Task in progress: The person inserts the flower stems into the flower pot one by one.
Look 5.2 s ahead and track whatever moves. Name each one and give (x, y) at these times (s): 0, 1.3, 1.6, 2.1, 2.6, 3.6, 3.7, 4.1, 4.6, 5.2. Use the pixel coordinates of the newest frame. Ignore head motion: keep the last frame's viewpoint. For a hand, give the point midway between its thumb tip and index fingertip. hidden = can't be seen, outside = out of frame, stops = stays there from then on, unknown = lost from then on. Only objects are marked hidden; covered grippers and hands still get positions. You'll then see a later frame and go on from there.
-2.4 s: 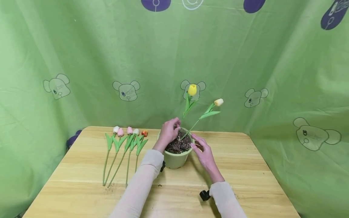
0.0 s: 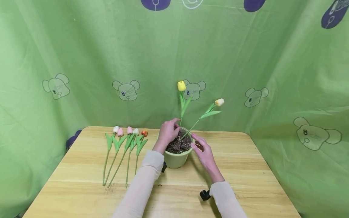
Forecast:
white tulip with pink tinge: (109, 151) (109, 151) (109, 151) (109, 151) (109, 151) (108, 154) (109, 153) (108, 153) (108, 148) (115, 140)
left hand: (189, 123) (180, 116) (162, 119) (130, 141) (113, 157) (116, 160) (116, 160) (115, 160) (114, 157) (121, 150)

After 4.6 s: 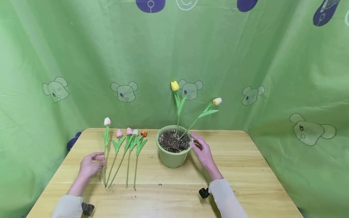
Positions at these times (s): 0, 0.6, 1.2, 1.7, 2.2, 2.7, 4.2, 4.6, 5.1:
white tulip with pink tinge: (106, 147) (112, 138) (121, 128) (130, 122) (140, 116) (149, 106) (164, 104) (165, 106) (167, 107)
left hand: (114, 157) (120, 150) (130, 141) (139, 135) (150, 128) (161, 119) (174, 115) (175, 116) (176, 118)

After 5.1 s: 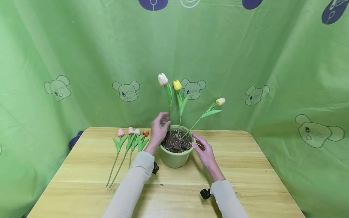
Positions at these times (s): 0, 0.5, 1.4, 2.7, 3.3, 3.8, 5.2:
left hand: (178, 118) (180, 120) (180, 122) (177, 122) (177, 122) (177, 121) (142, 136)

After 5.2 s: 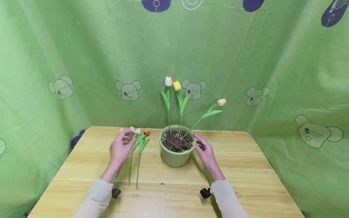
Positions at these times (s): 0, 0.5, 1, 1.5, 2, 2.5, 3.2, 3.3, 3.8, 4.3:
pink tulip: (119, 152) (119, 152) (119, 152) (119, 153) (117, 152) (116, 151) (120, 141) (121, 139) (130, 127) (140, 118)
left hand: (144, 135) (127, 147) (125, 155) (125, 158) (125, 157) (125, 155) (131, 148) (131, 146) (141, 138) (152, 128)

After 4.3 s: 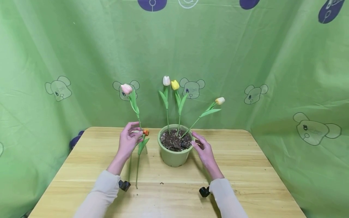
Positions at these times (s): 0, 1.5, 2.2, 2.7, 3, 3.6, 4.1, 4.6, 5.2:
pink tulip: (139, 117) (156, 109) (160, 111) (163, 113) (162, 114) (160, 114) (157, 115) stops
left hand: (150, 127) (168, 118) (171, 121) (173, 124) (173, 125) (171, 121) (170, 123) stops

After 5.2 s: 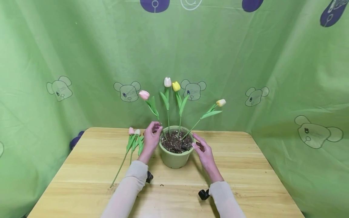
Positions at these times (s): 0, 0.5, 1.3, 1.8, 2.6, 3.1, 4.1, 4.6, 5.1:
pink tulip: (127, 152) (127, 152) (127, 152) (127, 152) (127, 152) (127, 152) (122, 153) (120, 147) (117, 139)
left hand: (170, 126) (170, 126) (167, 126) (153, 132) (131, 154) (132, 159) (130, 158) (128, 154) (127, 146)

